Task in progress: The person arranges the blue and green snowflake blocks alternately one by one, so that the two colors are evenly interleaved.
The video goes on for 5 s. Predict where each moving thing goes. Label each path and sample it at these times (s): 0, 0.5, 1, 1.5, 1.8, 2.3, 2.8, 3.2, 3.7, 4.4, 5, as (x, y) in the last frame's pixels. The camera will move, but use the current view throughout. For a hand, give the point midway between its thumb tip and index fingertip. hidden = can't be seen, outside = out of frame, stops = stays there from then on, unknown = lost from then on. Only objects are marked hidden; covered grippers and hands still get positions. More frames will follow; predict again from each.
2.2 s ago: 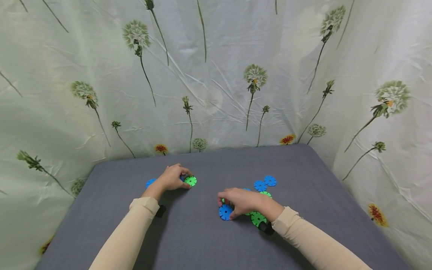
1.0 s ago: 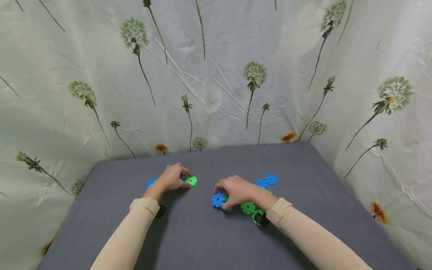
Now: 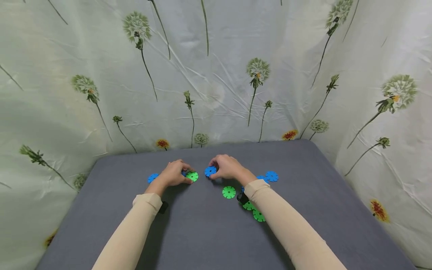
right hand: (207, 173) (204, 174) (202, 176) (201, 177) (201, 177) (201, 177) (201, 177) (201, 177) (208, 178) (222, 189) (226, 193)

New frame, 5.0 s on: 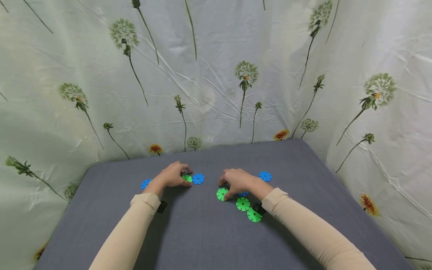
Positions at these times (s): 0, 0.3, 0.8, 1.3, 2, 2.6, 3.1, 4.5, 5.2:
green snowflake block: (222, 194) (222, 194) (222, 194) (223, 193) (223, 192) (222, 184) (219, 176) (212, 177) (210, 177)
right hand: (219, 195) (219, 195) (220, 197) (221, 196) (220, 195) (218, 187) (215, 179) (209, 180) (208, 181)

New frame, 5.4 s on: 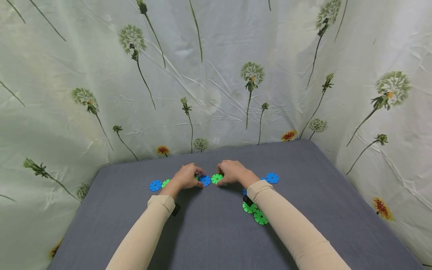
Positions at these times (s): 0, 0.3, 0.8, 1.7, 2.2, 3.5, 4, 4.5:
left hand: (202, 183) (202, 183) (203, 182) (202, 182) (202, 182) (213, 180) stops
right hand: (216, 182) (216, 182) (215, 182) (214, 182) (214, 181) (245, 193) stops

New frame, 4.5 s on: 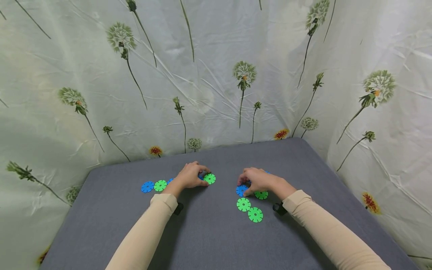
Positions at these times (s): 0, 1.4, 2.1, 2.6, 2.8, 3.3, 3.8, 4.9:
blue snowflake block: (242, 191) (242, 191) (239, 187) (240, 189) (239, 189) (233, 179) (226, 176) (221, 178)
right hand: (239, 193) (241, 193) (238, 190) (239, 192) (239, 191) (234, 182) (227, 179) (220, 179)

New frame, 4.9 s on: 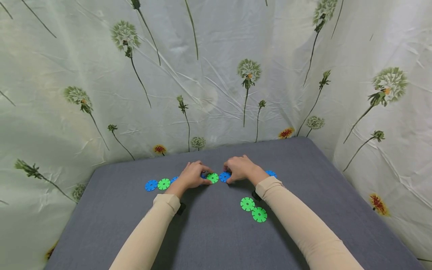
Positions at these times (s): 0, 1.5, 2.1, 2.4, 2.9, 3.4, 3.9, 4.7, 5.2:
green snowflake block: (247, 204) (247, 204) (247, 204) (247, 204) (248, 204) (248, 203) (247, 203) (244, 186) (240, 174)
left hand: (211, 180) (211, 180) (215, 179) (220, 179) (223, 179) stops
right hand: (224, 179) (233, 186) (243, 204) (243, 207) (244, 208) (244, 207) (244, 207) (241, 189) (237, 176)

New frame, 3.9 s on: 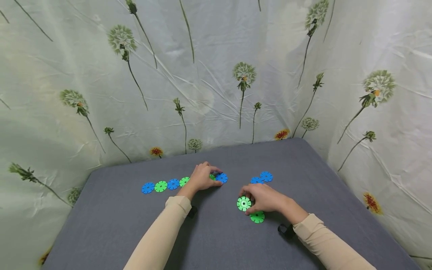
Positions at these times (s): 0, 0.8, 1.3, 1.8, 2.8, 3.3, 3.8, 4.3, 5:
green snowflake block: (244, 203) (241, 187) (237, 175) (233, 175) stops
left hand: (221, 179) (221, 179) (221, 179) (221, 179) (221, 179) (221, 179) (224, 179) (231, 178) (233, 177)
right hand: (240, 208) (237, 190) (233, 177) (229, 177) (230, 178) (230, 178) (236, 178) (250, 181) (255, 184)

